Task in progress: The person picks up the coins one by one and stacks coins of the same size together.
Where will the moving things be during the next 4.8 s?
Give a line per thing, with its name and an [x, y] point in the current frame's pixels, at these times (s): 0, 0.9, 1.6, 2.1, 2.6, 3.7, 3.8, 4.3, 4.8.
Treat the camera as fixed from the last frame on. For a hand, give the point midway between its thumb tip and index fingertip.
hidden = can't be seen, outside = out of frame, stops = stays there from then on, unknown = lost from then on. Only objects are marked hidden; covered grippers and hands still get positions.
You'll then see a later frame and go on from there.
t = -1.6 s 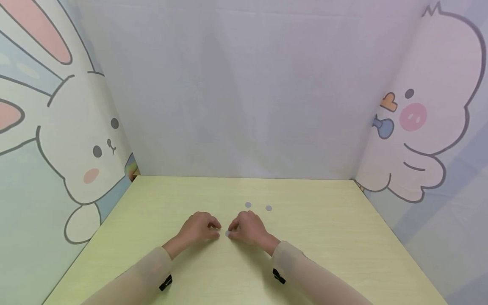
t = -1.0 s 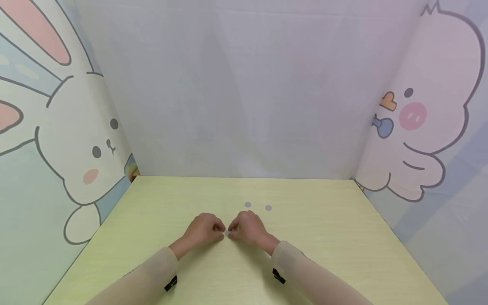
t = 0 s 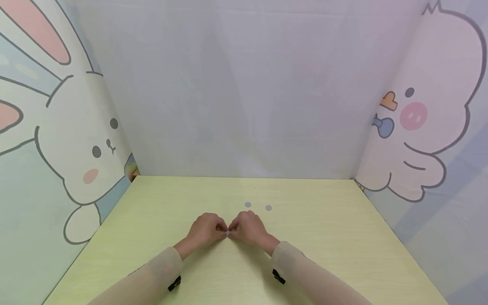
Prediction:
right hand: [227, 235] [229, 235] [251, 223] [256, 228] [252, 231] [249, 230] stops

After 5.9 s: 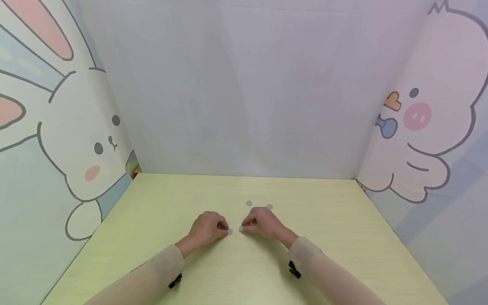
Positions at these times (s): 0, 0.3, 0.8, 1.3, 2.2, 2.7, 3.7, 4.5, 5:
silver coin: [242, 229] [238, 230] [232, 230] stops
right hand: [241, 232] [238, 232] [233, 233] stops

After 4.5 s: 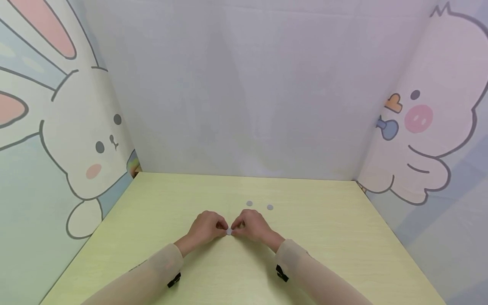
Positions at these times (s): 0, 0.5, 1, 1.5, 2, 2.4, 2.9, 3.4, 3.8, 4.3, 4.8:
right hand: [231, 234] [231, 235] [231, 235] [231, 235] [231, 234] [236, 227] [248, 213] [252, 206] stops

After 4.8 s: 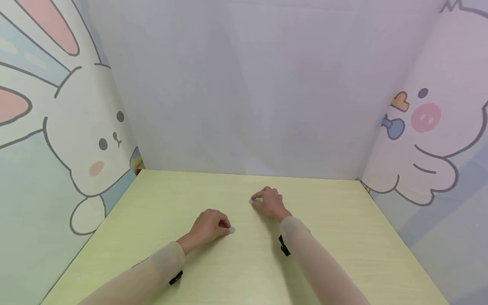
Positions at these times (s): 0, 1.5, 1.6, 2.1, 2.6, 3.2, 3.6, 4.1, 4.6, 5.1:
silver coin: [252, 202] [253, 208] [253, 209] [254, 213] [255, 218] [258, 223] [259, 227] stops
right hand: [251, 204] [253, 211] [253, 212] [254, 216] [255, 220] [258, 226] [258, 230] stops

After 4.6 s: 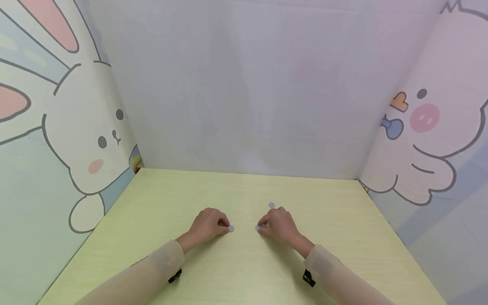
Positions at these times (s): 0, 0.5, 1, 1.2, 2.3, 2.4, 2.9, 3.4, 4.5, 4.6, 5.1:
left hand: [229, 232] [228, 232] [230, 229] [234, 226] [250, 229] [251, 229] [255, 230] stops

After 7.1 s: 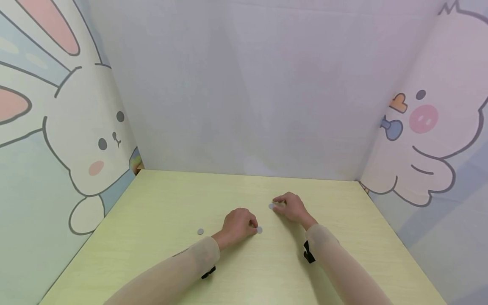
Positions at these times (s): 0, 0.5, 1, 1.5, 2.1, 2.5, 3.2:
silver coin: [271, 206] [271, 207] [271, 206] [270, 207] [270, 208] [269, 212] [266, 221]
right hand: [275, 207] [273, 207] [273, 208] [273, 209] [272, 210] [271, 213] [267, 223]

